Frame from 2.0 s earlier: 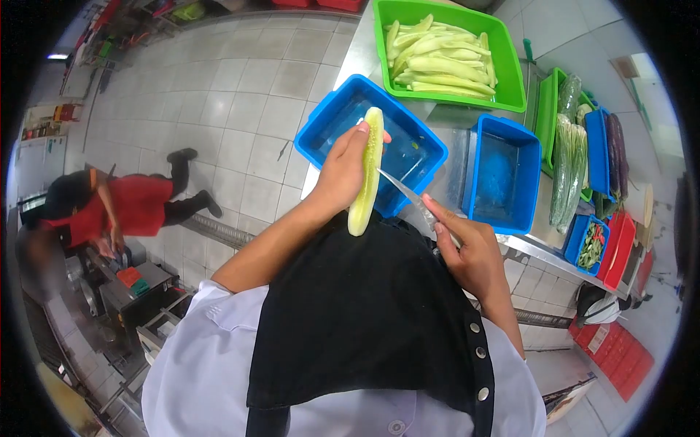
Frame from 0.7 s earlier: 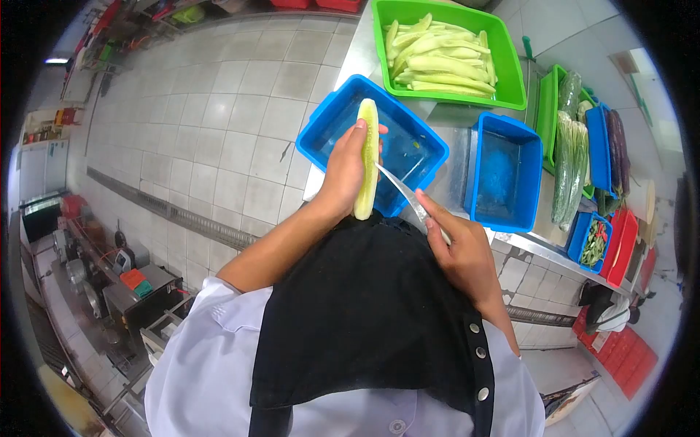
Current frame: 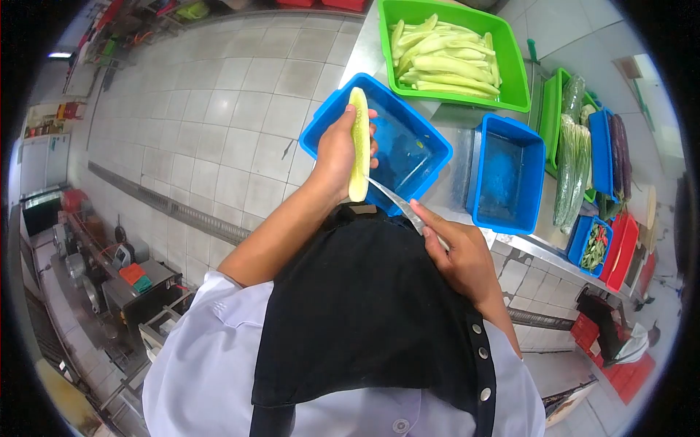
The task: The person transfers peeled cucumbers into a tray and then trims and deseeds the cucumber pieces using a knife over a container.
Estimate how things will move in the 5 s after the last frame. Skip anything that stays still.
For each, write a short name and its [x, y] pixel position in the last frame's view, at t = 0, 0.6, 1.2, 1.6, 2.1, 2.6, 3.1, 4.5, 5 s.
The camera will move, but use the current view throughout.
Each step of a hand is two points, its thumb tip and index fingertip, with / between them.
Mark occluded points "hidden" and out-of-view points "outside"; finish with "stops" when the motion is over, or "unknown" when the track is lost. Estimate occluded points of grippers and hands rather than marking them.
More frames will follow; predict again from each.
peeled cucumber half: [360, 144] [352, 127] [355, 111] [344, 98] [321, 152] [321, 135] [313, 131] [312, 132] [333, 127]
small knife with pale handle: [408, 209] [409, 208] [415, 190] [421, 159] [406, 134] [394, 119] [372, 106] [356, 130] [356, 146]
left hand: [354, 107]/[376, 116] [328, 95]/[354, 95] [324, 84]/[351, 81] [301, 59]/[341, 70] [322, 104]/[361, 154] [320, 116]/[355, 135] [306, 114]/[342, 139] [308, 112]/[341, 134] [335, 102]/[363, 120]
right hand: [427, 234]/[417, 203] [425, 231]/[416, 199] [424, 207]/[421, 178] [385, 155]/[390, 146] [366, 145]/[371, 124] [391, 144]/[404, 114] [368, 139]/[380, 98] [354, 162]/[364, 123] [358, 163]/[363, 128]

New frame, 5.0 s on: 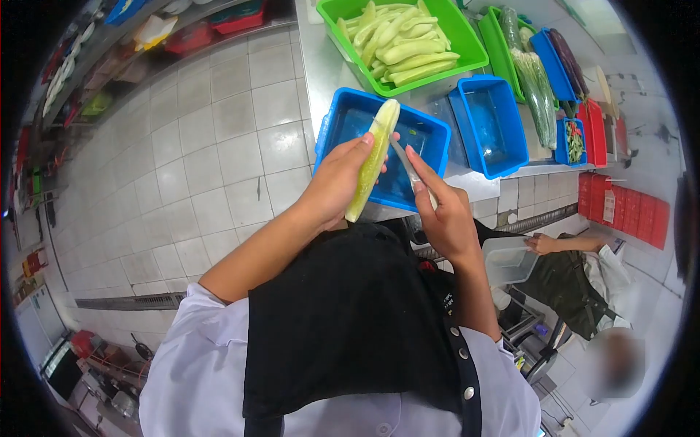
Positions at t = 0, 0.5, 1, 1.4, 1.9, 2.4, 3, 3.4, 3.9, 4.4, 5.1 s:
peeled cucumber half: [373, 160] [378, 153] [362, 139] [350, 135] [354, 135] [362, 138] [362, 134] [360, 136] [361, 139] [363, 142] [366, 144]
small knife with pale handle: [410, 170] [413, 173] [397, 172] [389, 175] [390, 181] [397, 178] [391, 189] [386, 197] [383, 206] [378, 216] [407, 160]
left hand: [369, 134]/[394, 140] [375, 126]/[397, 133] [354, 115]/[381, 119] [342, 111]/[370, 115] [347, 111]/[376, 115] [357, 112]/[387, 121] [356, 109]/[387, 118] [353, 110]/[383, 118] [357, 113]/[387, 123] [362, 115]/[391, 127] [371, 132]/[380, 129]
right hand: [418, 185]/[411, 151] [420, 189]/[415, 153] [406, 186]/[399, 153] [399, 189]/[388, 159] [400, 198]/[389, 166] [407, 194]/[399, 161] [400, 202]/[391, 169] [397, 214]/[387, 181] [392, 223]/[381, 193] [389, 233]/[376, 202] [390, 183]/[397, 178]

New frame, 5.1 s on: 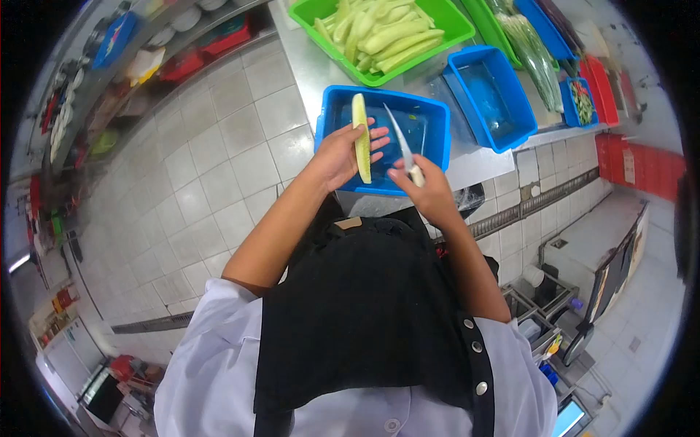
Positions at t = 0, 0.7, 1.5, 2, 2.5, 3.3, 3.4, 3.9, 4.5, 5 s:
peeled cucumber half: [362, 138] [362, 136] [379, 160] [379, 152] [378, 159] stops
small knife with pale handle: [405, 147] [390, 139] [433, 131] [427, 144] [430, 151] [430, 158] [429, 159] [423, 171] [411, 176] [411, 181]
left hand: [365, 126]/[374, 120] [362, 132]/[377, 127] [381, 158]/[393, 155] [378, 145]/[386, 131] [380, 152]/[388, 137] [381, 152]/[394, 139] [383, 151]/[394, 138] [378, 151]/[392, 141] [375, 144]/[389, 135] [379, 143]/[394, 141]
right hand: [391, 174]/[399, 167] [381, 166]/[382, 165] [435, 160]/[431, 151] [440, 161]/[431, 133] [442, 166]/[431, 138] [438, 170]/[429, 140] [437, 171]/[428, 142] [431, 181]/[420, 154] [422, 188]/[411, 163] [422, 192]/[409, 165]

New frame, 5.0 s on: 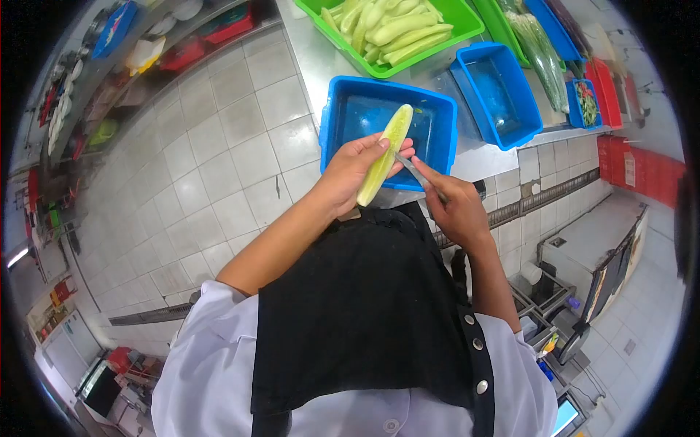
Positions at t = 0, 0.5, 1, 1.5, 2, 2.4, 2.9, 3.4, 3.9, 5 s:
peeled cucumber half: [385, 155] [382, 150] [378, 137] [383, 134] [388, 129] [371, 121] [371, 133] [391, 122] [368, 140] [408, 159]
small knife with pale handle: [419, 176] [409, 188] [404, 189] [404, 190] [402, 197] [433, 175] [458, 134] [426, 137] [426, 131] [455, 131]
strip of cucumber seed core: hidden hidden hidden hidden hidden [379, 133] [390, 107] stops
left hand: [387, 136]/[401, 134] [382, 132]/[396, 129] [378, 120]/[393, 118] [384, 118]/[398, 118] [387, 113]/[402, 113] [383, 123]/[379, 105] [368, 117]/[377, 116] [404, 132]/[400, 121] [383, 134]/[377, 138] [420, 151]/[415, 132]
right hand: [429, 187]/[417, 160] [417, 199]/[404, 169] [410, 199]/[397, 171] [413, 202]/[398, 175] [417, 209]/[398, 186] [449, 190]/[434, 170] [456, 157]/[454, 146] [409, 164]/[406, 146] [424, 154]/[417, 134] [466, 136]/[458, 127]

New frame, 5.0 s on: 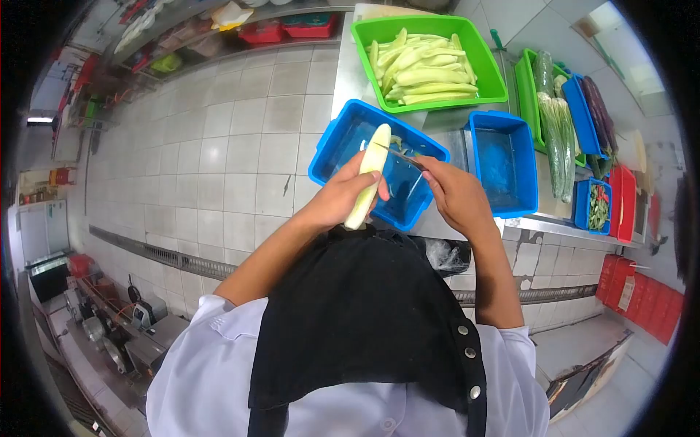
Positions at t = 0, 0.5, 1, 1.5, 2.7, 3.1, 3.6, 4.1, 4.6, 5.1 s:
peeled cucumber half: [370, 176] [357, 193] [361, 197] [362, 196] [379, 143] [380, 145] stops
small knife with pale handle: [418, 165] [405, 186] [411, 188] [412, 185] [412, 171] [421, 166] [411, 186] [417, 168] [402, 198] [417, 167]
left hand: [379, 171]/[387, 158] [367, 188]/[373, 187] [370, 191]/[376, 192] [371, 191]/[379, 192] [380, 127]/[399, 134] [380, 131]/[397, 138] stops
right hand: [425, 171]/[423, 163] [414, 193]/[416, 192] [417, 196]/[421, 197] [420, 195]/[424, 196] [422, 182]/[417, 172] [432, 179]/[427, 169] [424, 197]/[414, 189] [430, 179]/[424, 171] [417, 205]/[410, 196] [426, 187]/[419, 176]

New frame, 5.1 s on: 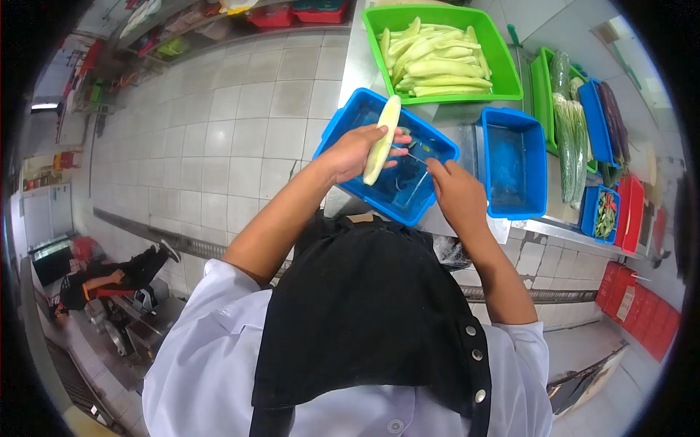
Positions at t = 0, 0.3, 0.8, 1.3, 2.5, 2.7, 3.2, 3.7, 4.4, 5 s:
peeled cucumber half: [383, 139] [381, 140] [386, 144] [385, 139] [385, 137] [380, 134] [378, 131] [394, 183] [369, 173] [374, 186]
small knife with pale handle: [424, 163] [414, 175] [429, 162] [415, 199] [412, 194] [417, 176] [415, 181] [453, 169] [406, 202] [424, 190]
left hand: [386, 126]/[402, 132] [383, 127]/[401, 133] [385, 125]/[407, 136] [386, 123]/[405, 131] [383, 120]/[403, 129] [379, 118]/[398, 127] [391, 141]/[384, 112] [341, 122]/[401, 159] [377, 212]/[390, 161] [375, 202]/[389, 174]
right hand: [433, 183]/[427, 172] [424, 194]/[419, 184] [439, 178]/[435, 166] [428, 208]/[423, 197] [433, 203]/[425, 193] [436, 192]/[427, 179] [404, 166]/[404, 168] [429, 173]/[426, 169] [414, 209]/[423, 213] [430, 199]/[441, 204]

